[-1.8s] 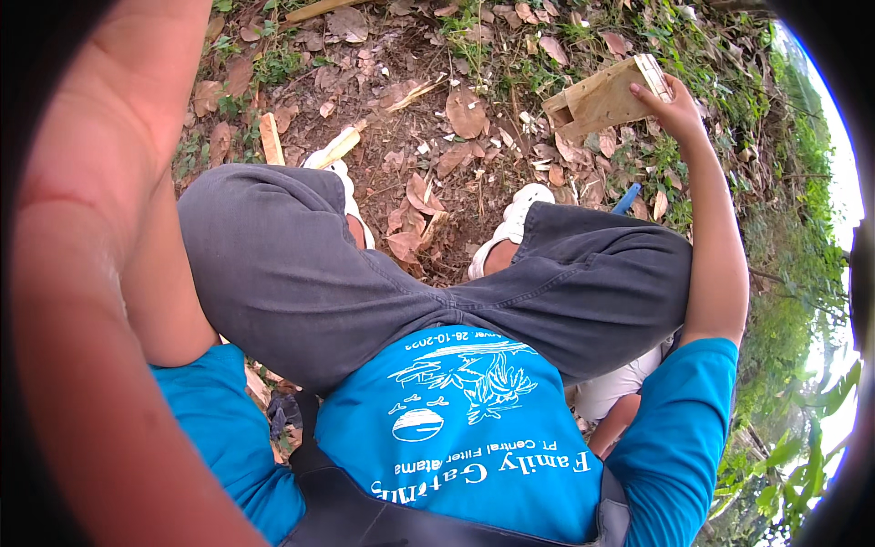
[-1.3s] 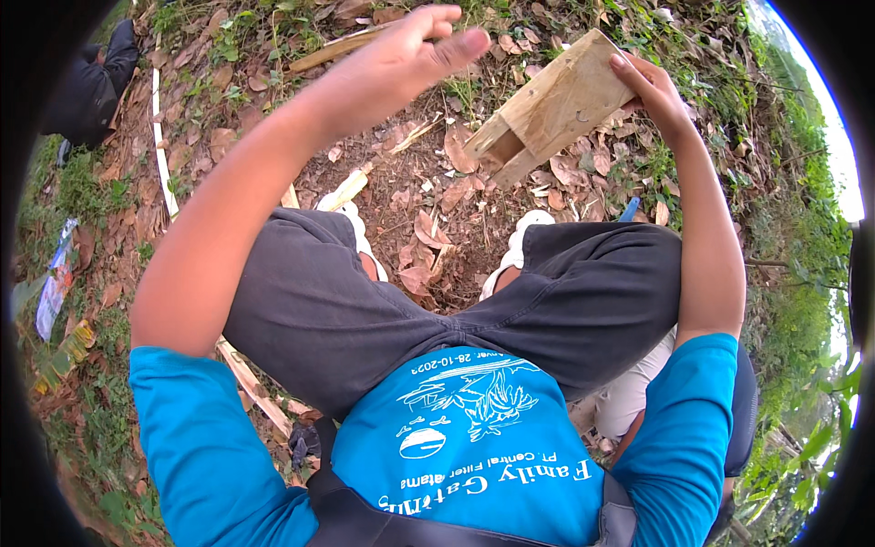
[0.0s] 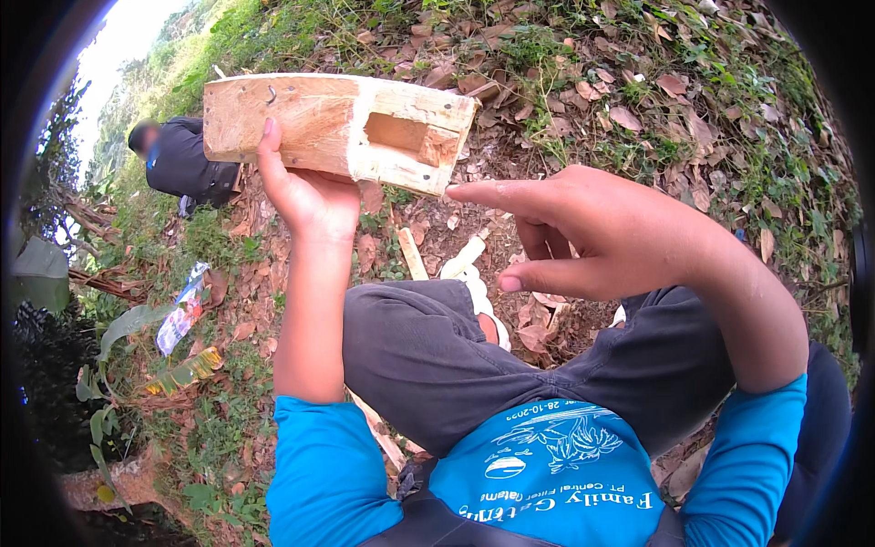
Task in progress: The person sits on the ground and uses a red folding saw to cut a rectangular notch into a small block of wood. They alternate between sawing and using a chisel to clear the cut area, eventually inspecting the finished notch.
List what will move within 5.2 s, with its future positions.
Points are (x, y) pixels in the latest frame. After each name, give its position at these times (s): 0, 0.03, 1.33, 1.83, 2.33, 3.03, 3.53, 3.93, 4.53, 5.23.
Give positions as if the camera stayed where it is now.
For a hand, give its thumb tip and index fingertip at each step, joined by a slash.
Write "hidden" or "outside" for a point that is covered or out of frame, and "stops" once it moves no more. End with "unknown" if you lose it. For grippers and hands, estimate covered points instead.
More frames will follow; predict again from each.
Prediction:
notched wooden block: (339, 130) (339, 132) (366, 112) (345, 106) (338, 107) (370, 86) (382, 78) (359, 81) (380, 84) (418, 141)
left hand: (268, 122)/(296, 97) (265, 124)/(295, 98) (298, 107)/(339, 91) (356, 127)/(337, 89) (330, 121)/(323, 88) (360, 92)/(352, 77) (395, 89)/(359, 70) (355, 91)/(337, 70) (412, 112)/(364, 75) (381, 124)/(392, 123)
right hand: (515, 279)/(471, 201) (509, 285)/(464, 204) (462, 175)/(453, 111) (457, 207)/(449, 131) (447, 193)/(458, 128) (458, 156)/(463, 110) (470, 149)/(462, 118) (454, 141)/(473, 122) (489, 145)/(494, 166) (625, 68)/(596, 51)

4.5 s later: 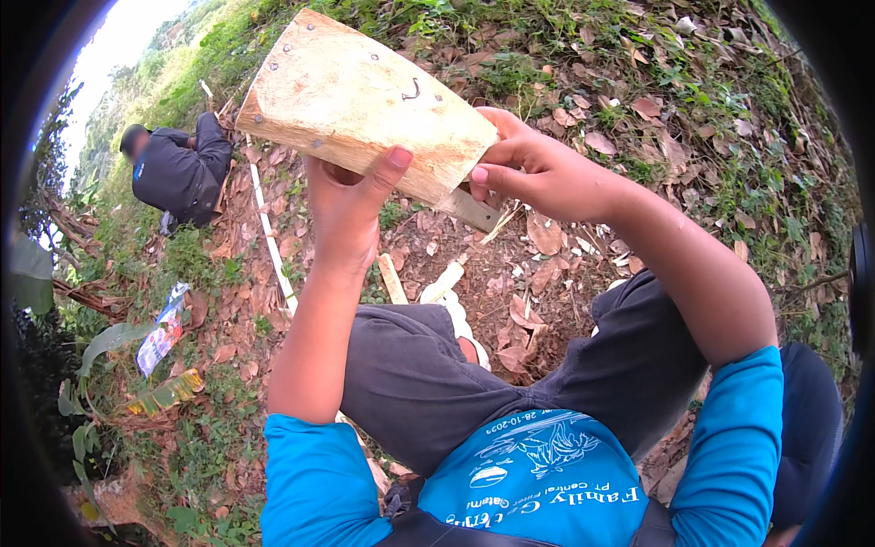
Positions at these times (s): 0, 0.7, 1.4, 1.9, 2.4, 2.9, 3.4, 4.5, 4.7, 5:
notched wooden block: (375, 116) (404, 170) (461, 97) (537, 111) (522, 100) (504, 87) (401, 140) (407, 141) (409, 148) (430, 168)
left hand: (405, 145)/(359, 106) (371, 153)/(379, 152) (441, 85)/(459, 85) (483, 103)/(489, 91) (476, 88)/(577, 102) (462, 79)/(476, 78) (381, 135)/(381, 115) (384, 125)/(396, 125) (387, 128)/(404, 131) (409, 144)/(419, 146)
right hand: (474, 177)/(477, 195) (602, 104)/(576, 87) (489, 161)/(489, 150) (499, 153)/(511, 144) (526, 149)/(543, 149) (547, 146)/(544, 141) (474, 183)/(469, 177) (473, 173)/(477, 169) (471, 179)/(469, 176) (492, 222)/(490, 215)

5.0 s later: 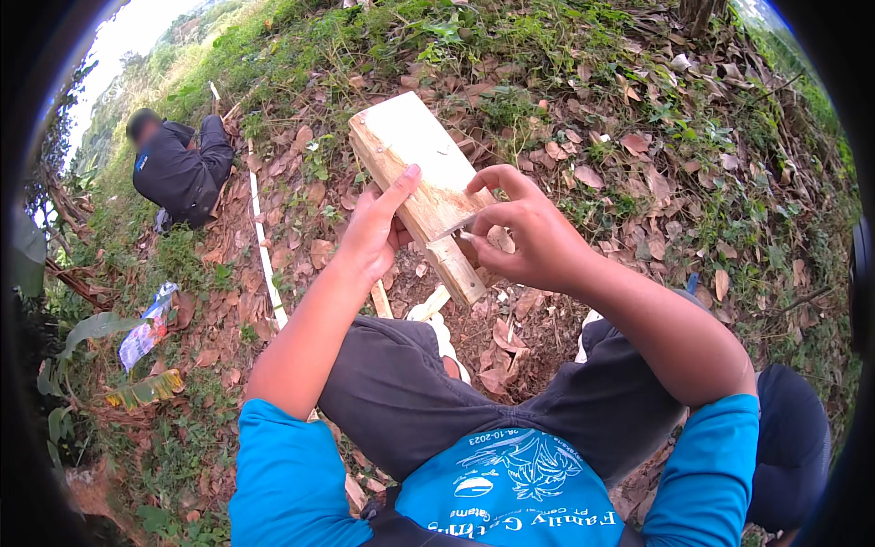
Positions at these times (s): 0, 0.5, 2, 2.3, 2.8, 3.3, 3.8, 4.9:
notched wooden block: (427, 189) (428, 193) (408, 170) (414, 164) (416, 160) (402, 161) (425, 207) (472, 162)
left hand: (409, 165)/(417, 168) (376, 139)/(425, 146) (396, 166)/(390, 148) (404, 163)/(398, 146) (399, 152)/(401, 142) (366, 138)/(381, 141) (372, 148)/(429, 144) (458, 160)/(454, 148)
right hand: (480, 241)/(479, 235) (512, 191)/(516, 183) (457, 272)/(476, 230) (460, 282)/(491, 245) (457, 264)/(480, 236) (454, 250)/(458, 213) (481, 245)/(471, 140) (517, 219)/(510, 182)

